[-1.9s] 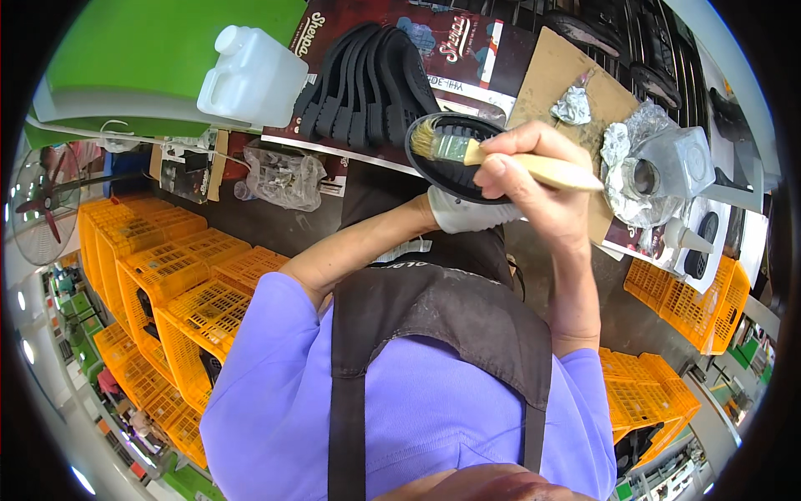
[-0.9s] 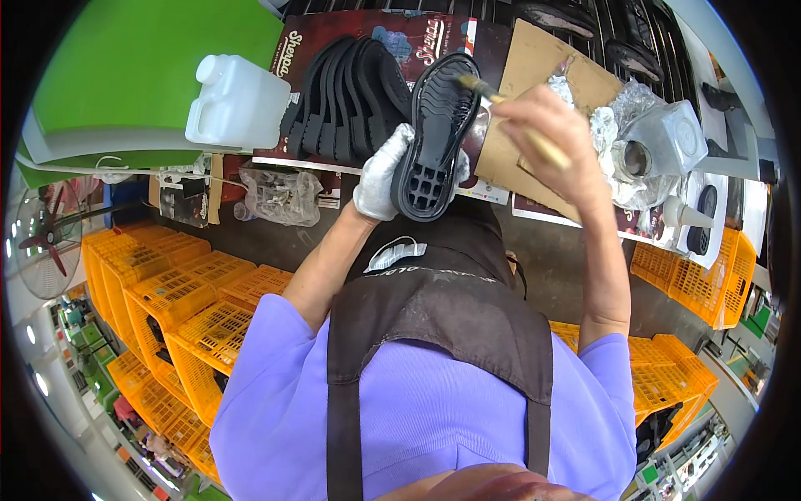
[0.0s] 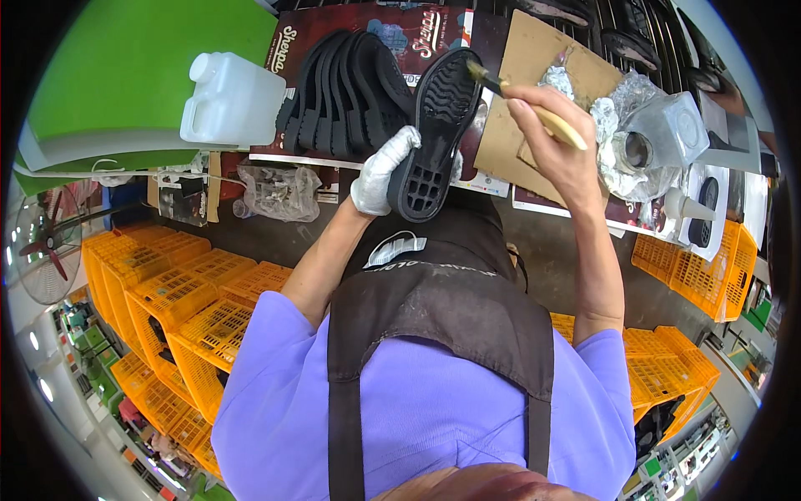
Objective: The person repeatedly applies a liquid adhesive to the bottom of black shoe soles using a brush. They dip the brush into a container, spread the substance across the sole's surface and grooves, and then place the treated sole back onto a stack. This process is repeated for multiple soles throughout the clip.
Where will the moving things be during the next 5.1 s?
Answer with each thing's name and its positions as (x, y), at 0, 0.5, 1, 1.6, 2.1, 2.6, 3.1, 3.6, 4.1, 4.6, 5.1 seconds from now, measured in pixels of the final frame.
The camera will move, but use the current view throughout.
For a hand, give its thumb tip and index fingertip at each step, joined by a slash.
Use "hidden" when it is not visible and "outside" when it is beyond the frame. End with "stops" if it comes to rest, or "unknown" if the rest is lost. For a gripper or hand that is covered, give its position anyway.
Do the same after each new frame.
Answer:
wooden-handled glue brush: (523, 100) (490, 128) (496, 111) (500, 152) (537, 134) (488, 204) (519, 129) (466, 190) (583, 117) (560, 129) (489, 40)
black shoe sole: (436, 133) (441, 132) (431, 128) (412, 102) (395, 161) (407, 149) (410, 122) (420, 126) (409, 119) hidden hidden
left hand: (406, 130)/(444, 143) (421, 137)/(453, 129) (410, 135)/(439, 127) (378, 107)/(433, 103) (433, 134)/(428, 88) (412, 113)/(409, 86) (342, 89)/(432, 99) (359, 94)/(439, 100) (345, 97)/(429, 106) unknown
right hand: (511, 111)/(507, 97) (486, 112)/(477, 129) (481, 119)/(479, 103) (500, 157)/(493, 150) (526, 130)/(524, 123) (466, 202)/(470, 198) (536, 130)/(515, 124) (466, 211)/(452, 197) (594, 135)/(580, 120) (565, 141)/(551, 127) (421, 77)/(406, 52)

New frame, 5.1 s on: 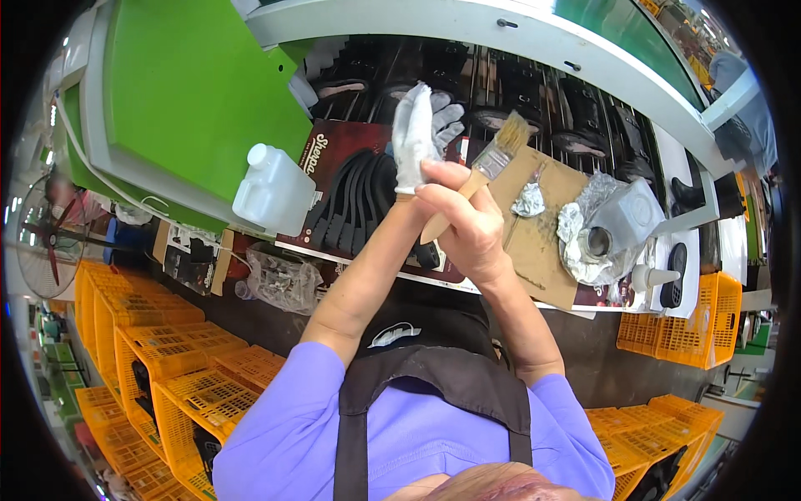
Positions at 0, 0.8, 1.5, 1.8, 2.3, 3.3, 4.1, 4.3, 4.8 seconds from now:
wooden-handled glue brush: (476, 179) (521, 266) (615, 253) (608, 244) (614, 259) (630, 268) (523, 262) (543, 254) (551, 256)
black shoe sole: (390, 188) (390, 188) (440, 201) (406, 217) (401, 211) (488, 191) (509, 226) (501, 227) (494, 227)
left hand: (425, 96)/(427, 89) (447, 253)/(445, 220) (419, 244)/(429, 226) (349, 250)/(373, 225) (373, 234)/(359, 214) (488, 222)/(500, 183) (523, 261)/(506, 198) (521, 261)/(512, 204) (521, 255)/(530, 214)
right hand: (431, 203)/(425, 188) (473, 274)/(485, 266) (612, 245)/(607, 242) (602, 235)/(605, 238) (613, 246)/(610, 252) (630, 267)/(626, 263) (518, 269)/(521, 256) (547, 258)/(545, 247) (546, 259)/(553, 248)

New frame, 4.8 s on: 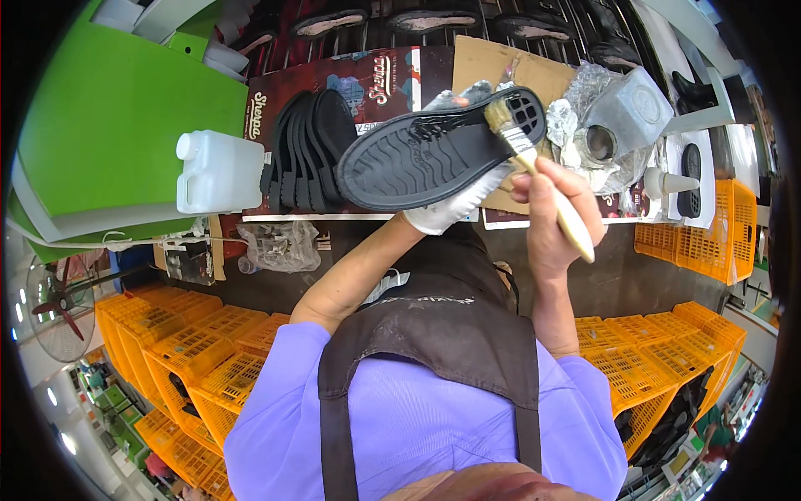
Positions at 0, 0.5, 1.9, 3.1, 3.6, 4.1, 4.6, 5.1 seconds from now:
wooden-handled glue brush: (538, 173) (463, 190) (469, 142) (434, 197) (422, 206) (471, 202) (493, 186) (420, 207)
black shoe sole: (443, 150) (454, 150) (438, 179) (416, 173) (426, 217) (415, 211) (365, 178) (400, 185)
left hand: (502, 173)/(501, 120) (468, 152)/(470, 122) (417, 206)/(443, 179) (416, 198)/(410, 148) (412, 215)/(431, 201) (398, 175)/(423, 194) (429, 190)/(402, 137) (446, 219)/(429, 224)
right hand: (531, 178)/(540, 161) (454, 199)/(462, 179) (467, 137)/(458, 135) (437, 193)/(425, 189) (434, 210)/(422, 200) (481, 213)/(469, 206) (507, 189)/(499, 175) (418, 207)/(411, 198)

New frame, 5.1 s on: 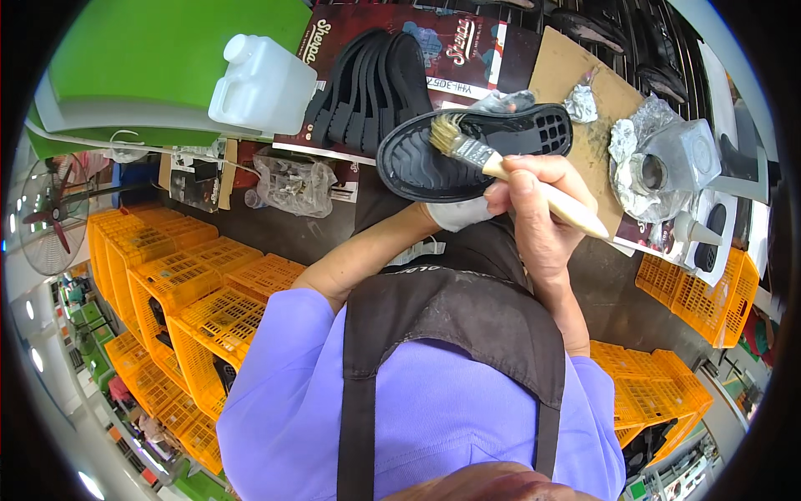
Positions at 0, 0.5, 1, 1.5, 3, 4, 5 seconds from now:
wooden-handled glue brush: (513, 174) (502, 149) (545, 155) (486, 206) (519, 112) (578, 102) (611, 103)
black shoe sole: (476, 148) (476, 169) (480, 153) (454, 131) (457, 137) (460, 125) (458, 143)
left hand: (515, 196)/(495, 196) (528, 216)/(522, 194) (484, 202)/(508, 163) (408, 111)/(464, 118) (413, 128)/(465, 135) (406, 105)/(477, 141) (411, 123)/(472, 144)
right hand: (512, 174)/(505, 163) (496, 151)/(490, 146) (547, 157)/(537, 150) (480, 223)/(471, 204) (514, 120)/(503, 98) (574, 106)/(570, 97) (597, 100)/(603, 88)

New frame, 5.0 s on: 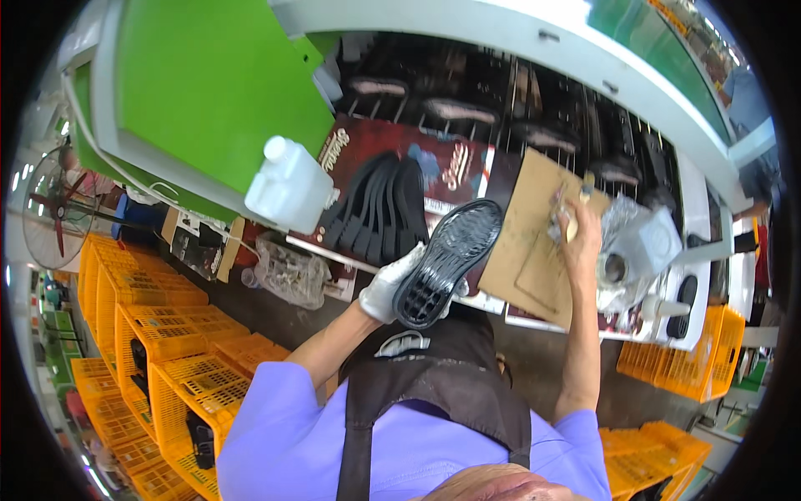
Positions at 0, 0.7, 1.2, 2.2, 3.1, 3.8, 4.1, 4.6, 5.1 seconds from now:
wooden-handled glue brush: (577, 215) (552, 256) (614, 291) (634, 296) (590, 295) (589, 278) (571, 282) (521, 280) (522, 275)
black shoe sole: (409, 200) (409, 200) (417, 207) (478, 218) (511, 238) (507, 249) (506, 250) (509, 251) (496, 265)
left hand: (412, 242)/(457, 261) outside (424, 243)/(404, 208) (444, 213)/(485, 219) (549, 273)/(536, 211) (543, 281)/(538, 233) (543, 279)/(538, 230) (526, 275)/(518, 237) (526, 308)/(513, 295)
right hand: (565, 215)/(571, 204) (540, 258)/(543, 245) (611, 288)/(613, 278) (631, 288)/(629, 291) (586, 296)/(593, 291) (590, 275)/(592, 268) (571, 279)/(575, 272) (518, 278)/(520, 269) (516, 277)/(517, 267)

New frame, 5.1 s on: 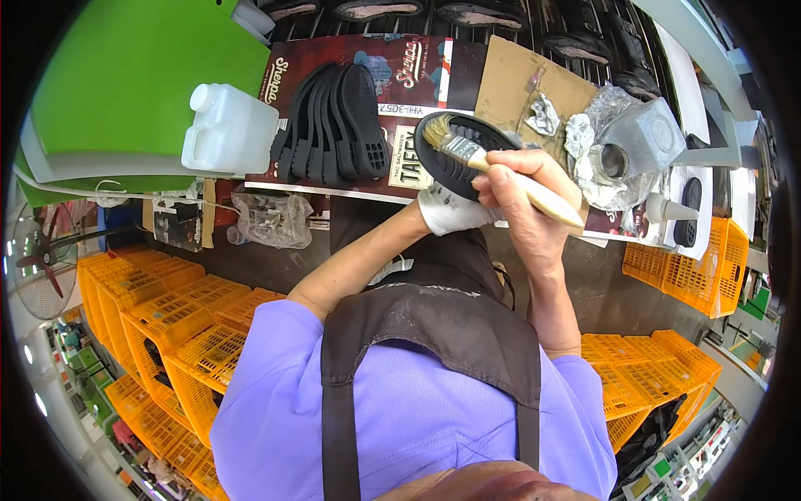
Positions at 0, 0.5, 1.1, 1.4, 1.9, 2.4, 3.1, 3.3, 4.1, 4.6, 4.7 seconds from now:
wooden-handled glue brush: (498, 169) (523, 151) (512, 159) (495, 175) (481, 187) (472, 193) (464, 205) (469, 205) (554, 178) (531, 174) (534, 170)
black shoe sole: (468, 163) (484, 195) (456, 173) (449, 155) (436, 143) (441, 166) (446, 217) (448, 221) (439, 173) (441, 186) (439, 184)
left hand: (513, 210)/(496, 196) (472, 253)/(493, 217) (414, 151)/(466, 163) (409, 135)/(457, 142) (405, 115)/(450, 116) (429, 128)/(456, 134) (437, 204)/(460, 200) (438, 219)/(463, 206) (413, 133)/(456, 151) (407, 147)/(453, 161) (403, 147)/(453, 160)
right hand: (491, 172)/(490, 160) (519, 149)/(516, 140) (511, 155)/(503, 150) (493, 172)/(486, 167) (477, 188)/(471, 179) (474, 195)/(469, 185) (474, 222)/(466, 203) (479, 223)/(469, 207) (562, 194)/(553, 181) (527, 186)/(517, 169) (530, 178)/(521, 161)

